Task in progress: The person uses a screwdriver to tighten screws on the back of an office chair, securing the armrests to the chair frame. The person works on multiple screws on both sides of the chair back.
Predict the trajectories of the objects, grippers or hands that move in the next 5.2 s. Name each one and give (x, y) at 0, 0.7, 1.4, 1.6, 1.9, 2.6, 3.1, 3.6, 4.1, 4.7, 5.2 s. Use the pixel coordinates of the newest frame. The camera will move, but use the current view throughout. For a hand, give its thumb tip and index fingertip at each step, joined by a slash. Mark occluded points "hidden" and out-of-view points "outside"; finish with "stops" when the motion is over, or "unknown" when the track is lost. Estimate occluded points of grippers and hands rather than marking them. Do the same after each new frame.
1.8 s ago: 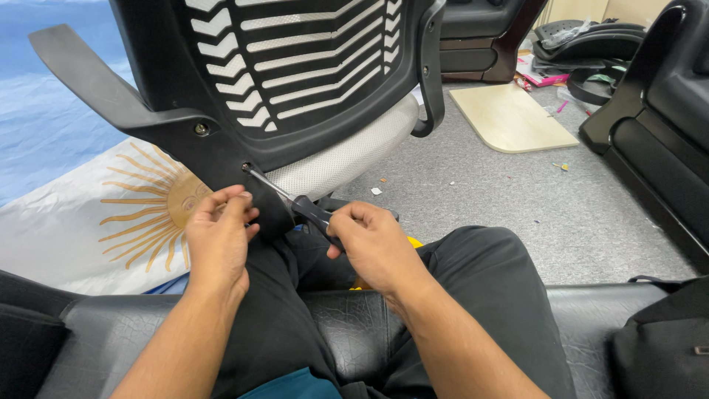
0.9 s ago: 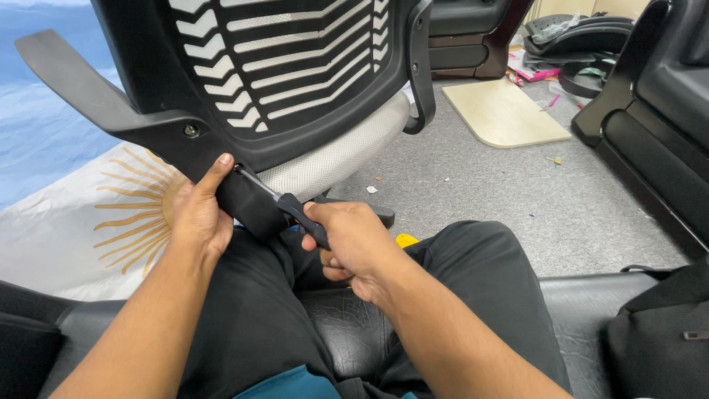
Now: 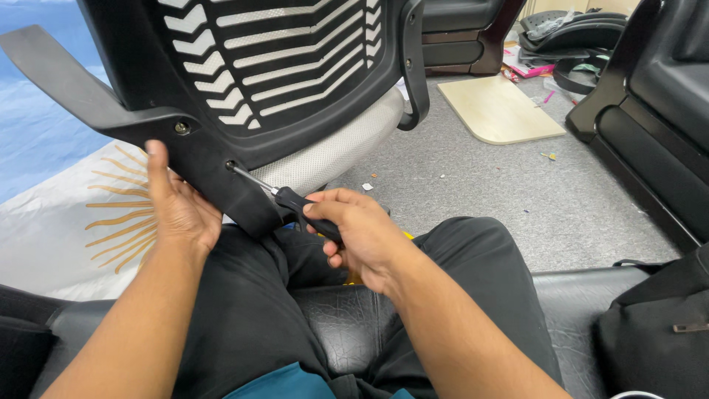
left hand: (151, 148)/(184, 150) (78, 143)/(155, 119) (82, 142)/(164, 116) (85, 144)/(167, 115) (89, 140)/(167, 118) (94, 142)/(157, 127) (99, 146)/(161, 128) (222, 185)/(229, 215) (257, 182)/(259, 189) (271, 179)/(267, 194) (264, 181)/(275, 185)
right hand: (311, 206)/(304, 208) (293, 206)/(275, 210) (307, 200)/(300, 216) (313, 202)/(293, 220) (301, 220)/(302, 196) (324, 192)/(297, 222) (302, 217)/(308, 202) (307, 202)/(298, 196) (279, 207)/(298, 177) (309, 222)/(291, 226) (330, 195)/(305, 228)

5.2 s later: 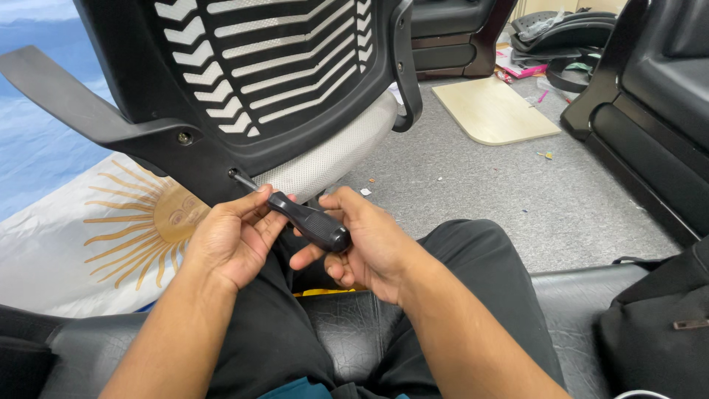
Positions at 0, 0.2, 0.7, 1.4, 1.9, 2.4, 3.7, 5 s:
black-handled screwdriver: (287, 206) (285, 205) (287, 201) (291, 198) (294, 191) (291, 199) stops
left hand: (262, 188)/(272, 192) (259, 184)/(269, 186) (283, 184)/(283, 194) (282, 176)/(290, 191) (276, 177)/(280, 179) (269, 190)/(275, 184) (274, 175)/(281, 191) (220, 183)/(205, 177)
right hand: (327, 200)/(303, 233) (309, 207)/(300, 227) (295, 233)/(308, 193) (309, 220)/(309, 187) (315, 178)/(304, 246) (306, 229)/(297, 216) (307, 226)/(305, 192) (304, 219)/(301, 188)

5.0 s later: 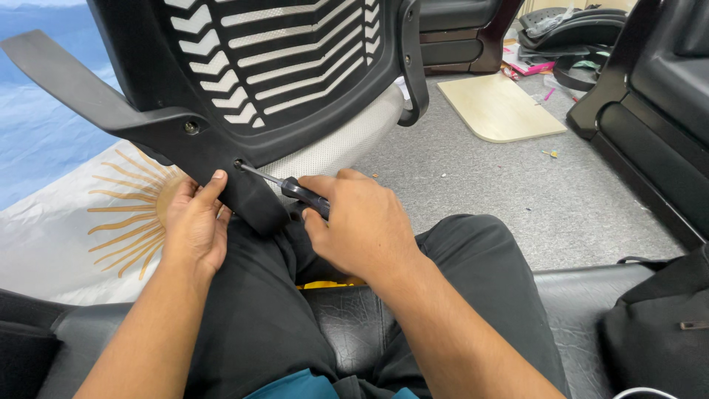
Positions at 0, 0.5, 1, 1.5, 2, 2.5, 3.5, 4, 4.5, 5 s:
left hand: (222, 174)/(206, 168) (205, 158)/(219, 160) (209, 157)/(220, 162) (218, 158)/(212, 149) (219, 158)/(212, 154) (230, 170)/(216, 154) (231, 171)/(218, 157) (230, 170)/(218, 157) (229, 171)/(217, 158) (234, 178)/(222, 159)
right hand: (307, 212)/(304, 181) (331, 184)/(318, 215) (321, 212)/(309, 182) (322, 200)/(311, 205) (329, 216)/(319, 186) (326, 184)/(323, 213) (331, 201)/(325, 230) (319, 221)/(316, 206) (325, 195)/(320, 224) (324, 195)/(313, 229)

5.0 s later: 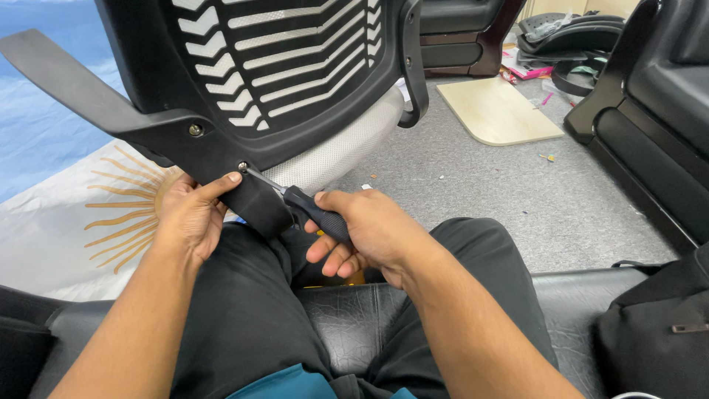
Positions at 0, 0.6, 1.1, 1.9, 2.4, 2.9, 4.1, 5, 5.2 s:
left hand: (236, 177)/(224, 158) (237, 177)/(224, 158) (237, 175)/(224, 157) (237, 176)/(227, 161) (238, 176)/(227, 159) (237, 177)/(226, 162) (269, 173)/(271, 177) (276, 174)/(283, 174) (270, 164)/(291, 175)
right hand: (325, 195)/(313, 229) (326, 197)/(338, 205) (324, 186)/(314, 230) (338, 210)/(336, 207) (312, 202)/(343, 203) (326, 216)/(320, 173) (308, 179)/(323, 193) (325, 174)/(327, 199) (323, 199)/(330, 184)

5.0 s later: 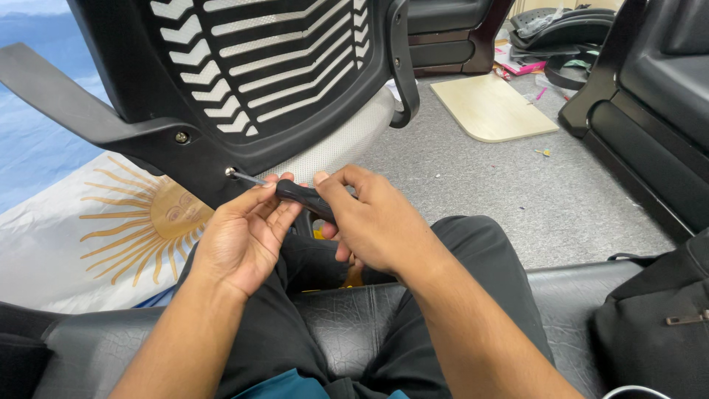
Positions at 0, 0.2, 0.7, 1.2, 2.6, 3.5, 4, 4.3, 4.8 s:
black-handled screwdriver: (289, 191) (290, 190) (286, 189) (284, 194) (277, 194) (282, 199) (276, 198) (278, 213) (290, 194)
left hand: (268, 181)/(276, 180) (262, 171)/(284, 181) (275, 181)/(282, 178) (269, 164)/(288, 189) (249, 159)/(278, 193) (266, 173)/(275, 183) (255, 185)/(261, 184) (250, 195)/(261, 188) (253, 173)/(254, 178)
right hand: (316, 179)/(320, 203) (315, 204)/(322, 188) (298, 196)/(322, 208) (287, 226)/(303, 176) (292, 228)/(287, 177) (297, 231)/(315, 182) (286, 205)/(304, 209) (292, 222)/(295, 224) (301, 205)/(310, 189)

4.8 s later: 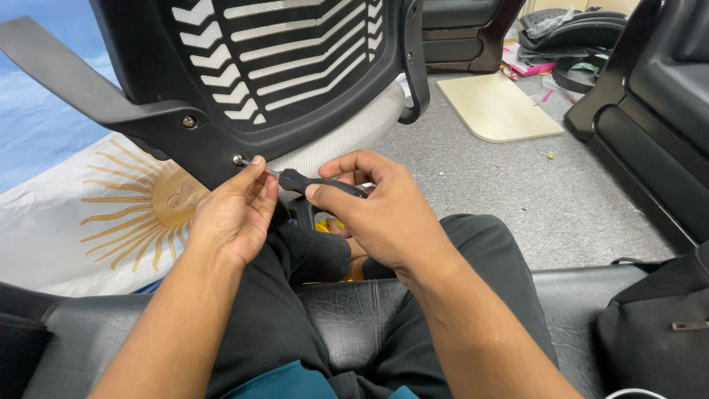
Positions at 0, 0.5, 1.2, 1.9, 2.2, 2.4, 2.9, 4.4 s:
right hand: (310, 193)/(319, 177) (325, 178)/(315, 190) (320, 188)/(314, 185) (306, 202)/(323, 173) (309, 193)/(318, 178) (291, 197)/(305, 167) (298, 195)/(315, 184) (313, 203)/(314, 178)

